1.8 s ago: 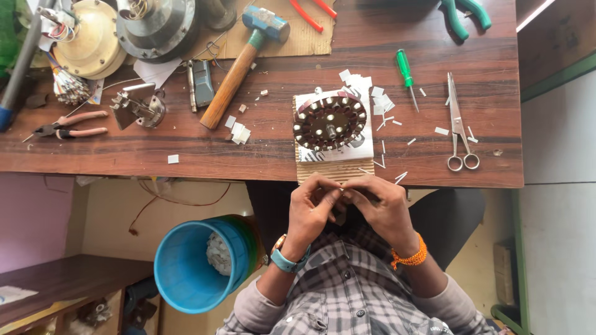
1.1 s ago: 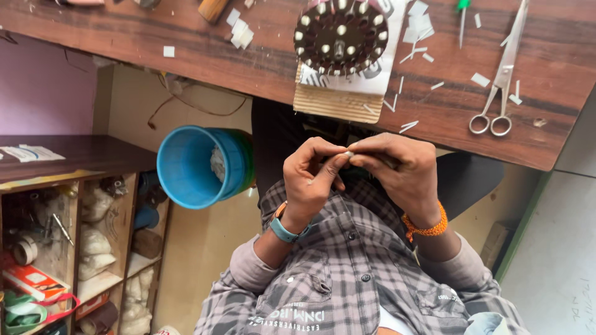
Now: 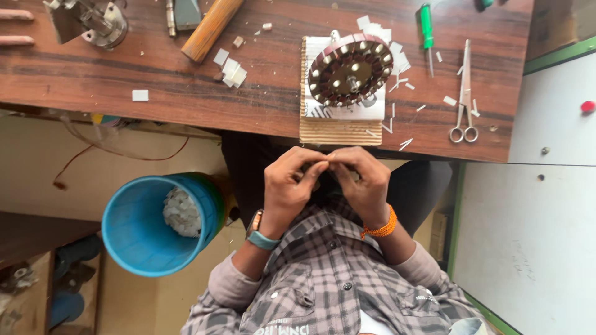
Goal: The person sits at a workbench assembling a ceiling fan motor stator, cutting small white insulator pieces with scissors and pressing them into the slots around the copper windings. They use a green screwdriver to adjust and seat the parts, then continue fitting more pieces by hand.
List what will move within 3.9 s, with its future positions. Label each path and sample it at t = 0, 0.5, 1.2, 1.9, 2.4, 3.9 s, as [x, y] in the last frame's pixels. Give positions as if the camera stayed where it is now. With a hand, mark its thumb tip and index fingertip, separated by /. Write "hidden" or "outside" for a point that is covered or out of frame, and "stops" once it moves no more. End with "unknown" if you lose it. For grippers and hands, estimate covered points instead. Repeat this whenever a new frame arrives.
round fan stator with copper windings and steel shaft: [350, 72] [350, 72] [350, 72] [350, 72] [346, 69] [366, 80]
small white insulator piece: [329, 162] [335, 163] [330, 169] [320, 173] [381, 92] [373, 85]
left hand: [324, 164]/[323, 158] [333, 164]/[329, 167] [330, 176]/[328, 162] [321, 176]/[312, 171] [351, 68]/[336, 25] [362, 92]/[371, 69]
right hand: [331, 160]/[333, 156] [341, 166]/[343, 159] [334, 170]/[338, 164] [324, 171]/[323, 175] [384, 88]/[390, 85] [378, 85]/[383, 78]

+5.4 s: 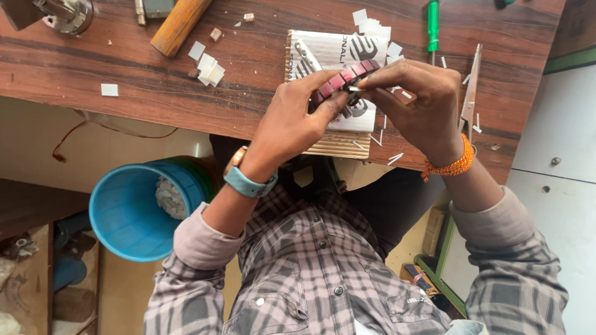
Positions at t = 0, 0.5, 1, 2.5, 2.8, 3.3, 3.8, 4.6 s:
round fan stator with copper windings and steel shaft: [339, 84] [353, 93] [362, 88] [344, 110] [342, 125] [345, 137] [343, 143] [336, 135]
small white insulator piece: [355, 88] [360, 101] hidden hidden hidden hidden hidden hidden
left hand: [346, 97]/[347, 72] [357, 106]/[355, 80] [362, 101]/[355, 83] [344, 133]/[345, 86] [344, 140]/[333, 113] [343, 154]/[332, 132] [352, 168]/[330, 141] [343, 153]/[321, 131]
right hand: [359, 88]/[367, 80] [370, 108]/[371, 99] [374, 103]/[366, 98] [344, 125]/[362, 88] [343, 140]/[358, 109] [343, 152]/[358, 134] [343, 157]/[358, 134] [341, 154]/[345, 134]

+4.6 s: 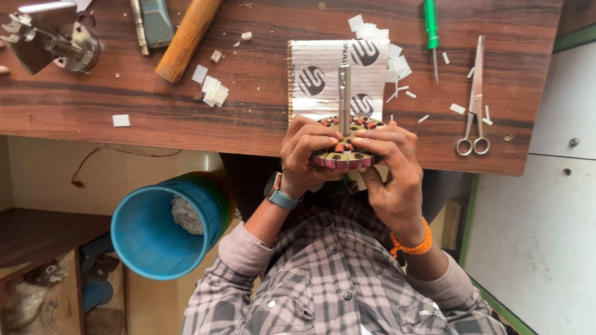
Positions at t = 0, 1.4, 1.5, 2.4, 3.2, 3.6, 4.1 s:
green-handled screwdriver: [433, 39] [428, 36] [459, 50] [417, 185] [421, 161] [443, 160] [473, 181]
left hand: [356, 158]/[332, 139] [358, 169]/[334, 144] [360, 169]/[337, 146] [365, 164]/[343, 144] [360, 161]/[341, 143] [353, 160]/[334, 143] [342, 164]/[324, 144]
right hand: [354, 159]/[356, 140] [425, 44]/[445, 33] [450, 61]/[463, 48] [410, 184]/[462, 181] [429, 166]/[457, 155] [459, 167]/[468, 152] [480, 190]/[489, 182]

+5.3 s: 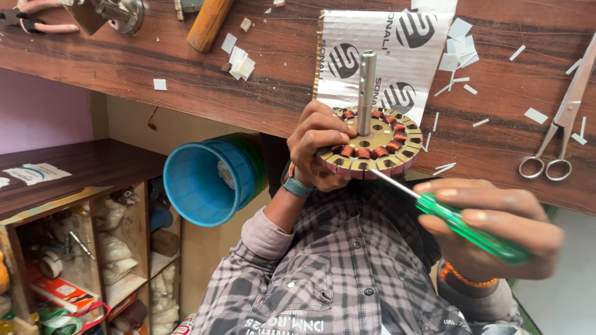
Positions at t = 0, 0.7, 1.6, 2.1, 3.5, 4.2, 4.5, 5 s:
green-handled screwdriver: [445, 214] [443, 178] [478, 174] [457, 172] [457, 177] [408, 149] [404, 127] [575, 136]
left hand: [356, 168]/[343, 136] [365, 168]/[353, 137] [370, 165]/[354, 136] [370, 167]/[356, 136] [366, 166]/[352, 134] [375, 173]/[361, 140] [376, 171]/[362, 142] [375, 164]/[360, 135]
right hand: [427, 213]/[485, 206] [446, 189]/[480, 175] [482, 178]/[528, 159] [460, 182]/[492, 161] [463, 191]/[494, 177] [379, 166]/[371, 147] [379, 136]/[379, 126] [535, 133]/[548, 117]

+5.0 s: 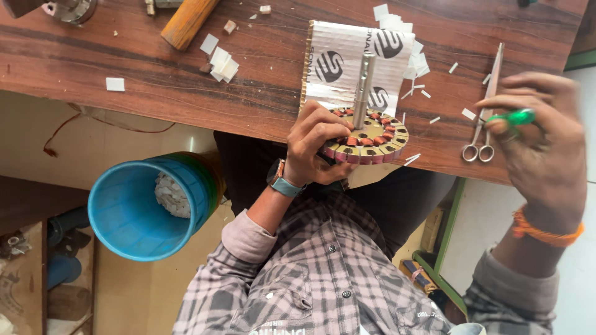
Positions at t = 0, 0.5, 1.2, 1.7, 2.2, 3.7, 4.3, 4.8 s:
round fan stator with copper windings and steel shaft: [361, 135] [361, 136] [364, 135] [360, 119] [361, 113] [369, 100] [364, 104] [364, 101]
green-handled screwdriver: [508, 119] [447, 185] [400, 173] [445, 164] [444, 134] [461, 86] [443, 106] [415, 124]
left hand: [360, 158]/[347, 132] [359, 159]/[346, 134] [363, 158]/[364, 133] [362, 138]/[358, 106] [365, 132]/[363, 98] [369, 111]/[369, 46] [371, 120]/[380, 76] [376, 115]/[380, 62]
right hand: [484, 119]/[486, 109] [462, 211]/[470, 173] [378, 166]/[392, 157] [441, 162]/[462, 142] [426, 123]/[453, 105] [450, 74]/[466, 57] [433, 100]/[456, 77] [397, 110]/[416, 98]

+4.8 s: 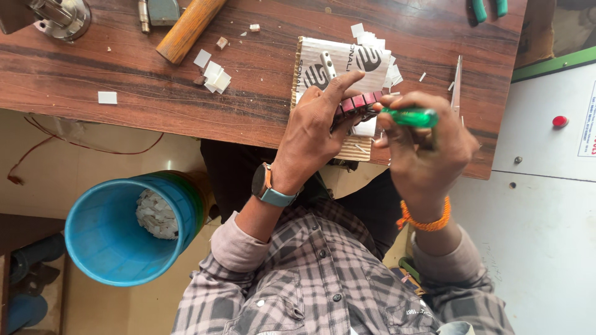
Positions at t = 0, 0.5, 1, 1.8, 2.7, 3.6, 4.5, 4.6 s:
round fan stator with copper windings and steel shaft: [350, 105] [340, 117] [348, 138] [356, 136] [348, 99] stops
green-handled screwdriver: [400, 115] [434, 94] [438, 53] stops
small white insulator piece: hidden hidden hidden hidden hidden [290, 178] [306, 191] [306, 193]
left hand: [361, 119]/[362, 70] [348, 128]/[351, 106] [339, 144]/[361, 96] [358, 144]/[377, 95] [168, 76]/[191, 54] [277, 177]/[288, 173] [310, 192]/[313, 187] [312, 195]/[313, 190]
right hand: [382, 109]/[397, 98] [419, 85]/[434, 66] [369, 162]/[364, 120] [367, 149]/[363, 113] [447, 168]/[446, 164] [350, 184]/[338, 172] [314, 196]/[316, 190] [335, 191]/[339, 187]

